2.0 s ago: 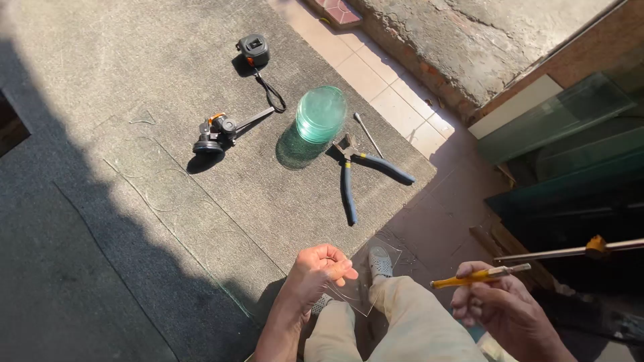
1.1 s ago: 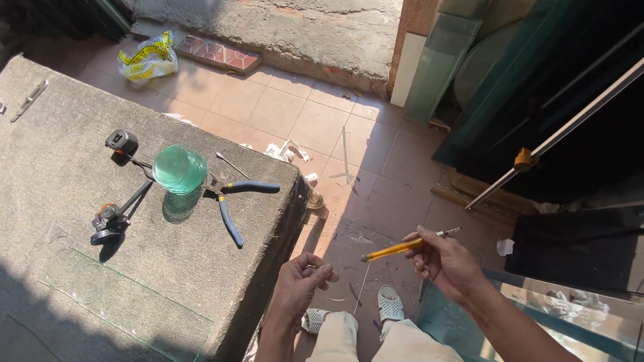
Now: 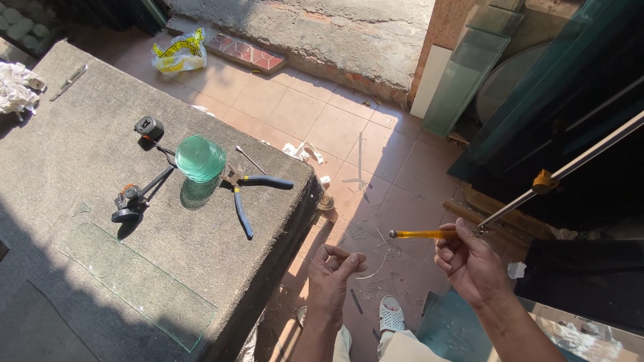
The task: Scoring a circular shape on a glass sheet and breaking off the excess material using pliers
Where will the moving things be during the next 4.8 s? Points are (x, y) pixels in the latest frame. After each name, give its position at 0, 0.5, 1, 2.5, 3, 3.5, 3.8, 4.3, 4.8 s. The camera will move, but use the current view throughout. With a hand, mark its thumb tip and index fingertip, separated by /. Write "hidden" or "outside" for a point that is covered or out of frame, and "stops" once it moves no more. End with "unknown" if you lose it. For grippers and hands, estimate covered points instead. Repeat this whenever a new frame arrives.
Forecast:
yellow-handled glass cutter: (437, 234) (427, 225) (395, 230) (204, 235) stops
blue-handled pliers: (245, 191) (245, 191) (245, 191) (258, 197) (298, 289) (274, 307) stops
small rounded clear glass piece: (364, 251) (351, 252) (318, 258) (220, 274) (234, 271) stops
left hand: (358, 254)/(345, 258) (344, 256)/(331, 259) (309, 263)/(299, 268) (221, 270)/(203, 265) (239, 271)/(215, 265) (238, 269)/(213, 270) stops
right hand: (460, 222)/(439, 228) (452, 213)/(429, 218) (411, 215)/(393, 220) (261, 224)/(263, 199) (310, 309)/(306, 313) (288, 326)/(281, 327) (283, 325)/(285, 328) (288, 329)/(286, 330) (289, 326)/(288, 328)

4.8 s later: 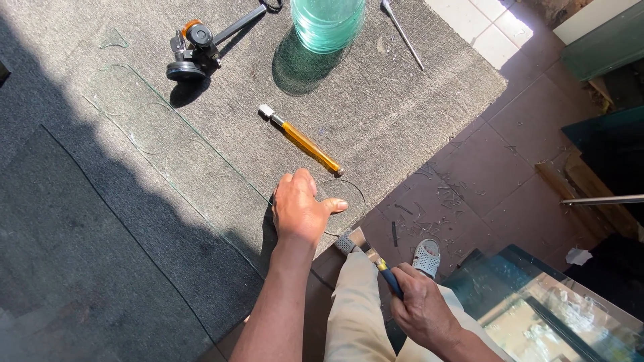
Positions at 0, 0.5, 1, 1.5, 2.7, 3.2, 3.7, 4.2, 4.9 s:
blue-handled pliers: (381, 264) (395, 259) (400, 245) (399, 243) (399, 251) (412, 204) (426, 157) (440, 109) (409, 102)
small rounded clear glass piece: (338, 207) (339, 207) (340, 208) (340, 207) (345, 199) (353, 199) (332, 174) (339, 103) (339, 103)
long clear glass strip: (185, 164) (185, 164) (185, 164) (185, 164) (185, 164) (185, 164) (185, 164) (185, 164) (203, 178)
left hand: (346, 203)/(311, 195) (346, 204)/(312, 197) (349, 204)/(313, 195) (349, 205)/(313, 194) (349, 205)/(311, 184) (353, 206)/(313, 185) (332, 152)/(324, 154) (332, 189)/(320, 194) (270, 275)/(284, 267)
right hand: (397, 290)/(396, 294) (418, 281)/(400, 279) (414, 260)/(414, 265) (415, 258)/(414, 264) (424, 274)/(410, 271) unknown

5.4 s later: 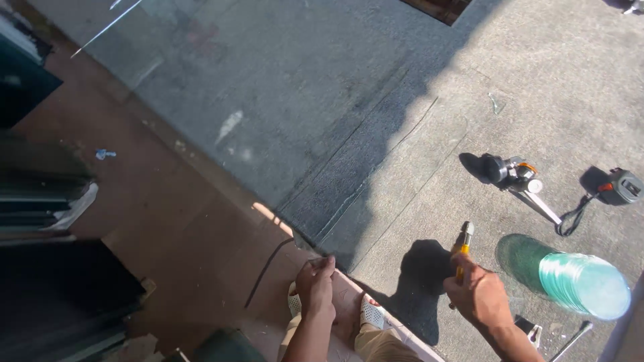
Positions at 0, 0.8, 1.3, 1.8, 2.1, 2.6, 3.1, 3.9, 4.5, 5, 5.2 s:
yellow-handled glass cutter: (462, 261) (416, 261) (395, 267) (387, 280) (395, 280) (355, 250) (363, 254) (382, 236) (535, 359) (501, 361) outside
long clear glass strip: (395, 189) (392, 195) (389, 195) (388, 200) (381, 200) (381, 206) (384, 204) (390, 200) stops
small rounded clear glass piece: hidden hidden hidden hidden hidden hidden hidden (322, 280) (397, 260) (422, 270) (419, 273)
left hand: (332, 258)/(334, 263) (333, 273)/(331, 273) (335, 272)/(333, 273) (338, 271)/(335, 274) (336, 270)/(334, 271) (335, 275)/(336, 275) (335, 273)/(337, 270) (312, 293)/(317, 290) (407, 273)/(408, 268) (410, 275)/(406, 272) (416, 275)/(411, 275)
right hand: (457, 283)/(452, 262) (393, 264)/(390, 261) (369, 271)/(373, 272) (360, 275)/(375, 282) (372, 281)/(384, 288) (332, 253)/(342, 257) (336, 259)/(349, 262) (390, 244)/(365, 223) (497, 323)/(489, 321) (480, 340)/(477, 342) (465, 360)/(466, 358)

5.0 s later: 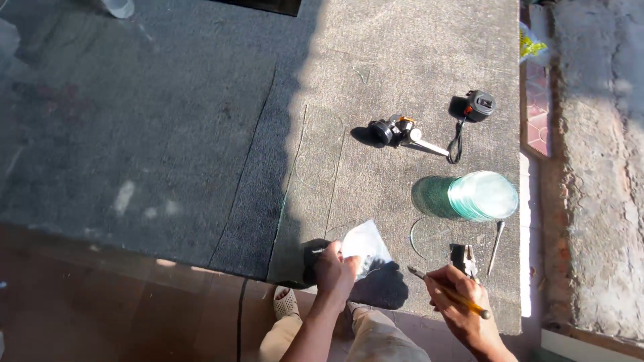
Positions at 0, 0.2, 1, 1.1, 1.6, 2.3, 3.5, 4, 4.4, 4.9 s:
yellow-handled glass cutter: (450, 293) (448, 323) outside outside outside outside outside outside (412, 326) (371, 255)
blue-handled pliers: (472, 275) (472, 275) (472, 275) (472, 275) (472, 275) (472, 275) (472, 275) (472, 275) (471, 300) (469, 337)
small rounded clear glass piece: (362, 248) (361, 253) outside outside outside outside outside outside (375, 343) (356, 303)
left hand: (354, 259)/(351, 257) (360, 255)/(355, 257) outside/(463, 359) outside outside outside outside unknown
right hand: (427, 284)/(427, 287) (424, 307)/(425, 305) outside outside outside outside outside (389, 252)/(405, 254) unknown

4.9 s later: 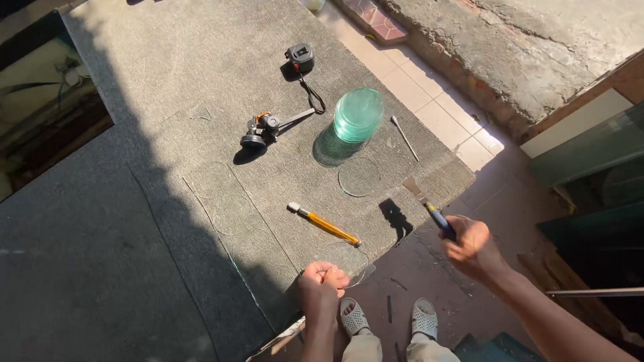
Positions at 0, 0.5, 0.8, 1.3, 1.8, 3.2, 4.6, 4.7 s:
blue-handled pliers: (431, 208) (419, 314) (405, 302) (399, 296) (421, 306) (407, 283) (398, 288) (395, 285)
left hand: (333, 270)/(335, 268) (344, 258)/(313, 260) (343, 259)/(309, 243) (341, 257)/(307, 240) (343, 260)/(310, 244) (353, 261)/(319, 243) stops
right hand: (450, 235)/(451, 244) (429, 342)/(407, 334) (411, 330)/(398, 328) (400, 318)/(397, 324) (423, 329)/(425, 334) (419, 303)/(416, 304) (405, 303)/(404, 309) (404, 299)/(404, 303)

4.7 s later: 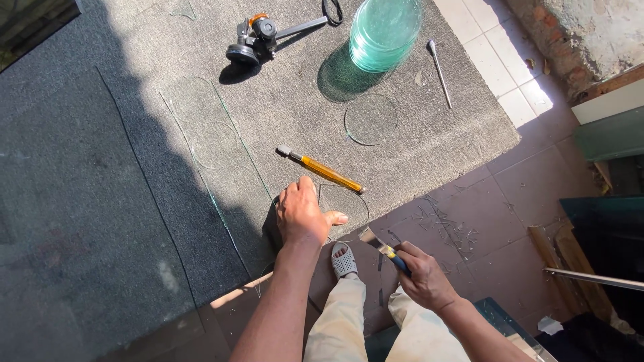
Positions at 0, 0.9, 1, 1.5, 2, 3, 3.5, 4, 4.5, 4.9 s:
blue-handled pliers: (390, 253) (395, 272) (395, 279) (432, 297) (401, 265) (399, 255) (413, 266) (372, 279) stops
small rounded clear glass piece: (342, 211) (327, 226) (326, 232) (343, 229) (343, 218) (341, 218) (348, 217) (339, 214) stops
left hand: (346, 219)/(310, 195) (345, 240)/(321, 243) (342, 241)/(344, 241) (328, 224)/(324, 226) (339, 210)/(310, 181) stops
right hand: (397, 265)/(396, 269) (410, 300)/(403, 304) (413, 310)/(401, 312) (445, 325)/(429, 319) (417, 287)/(406, 292) (410, 270)/(411, 281) (416, 281)/(416, 286) (379, 308)/(372, 309) (378, 302)/(373, 304) (376, 300)/(373, 303)

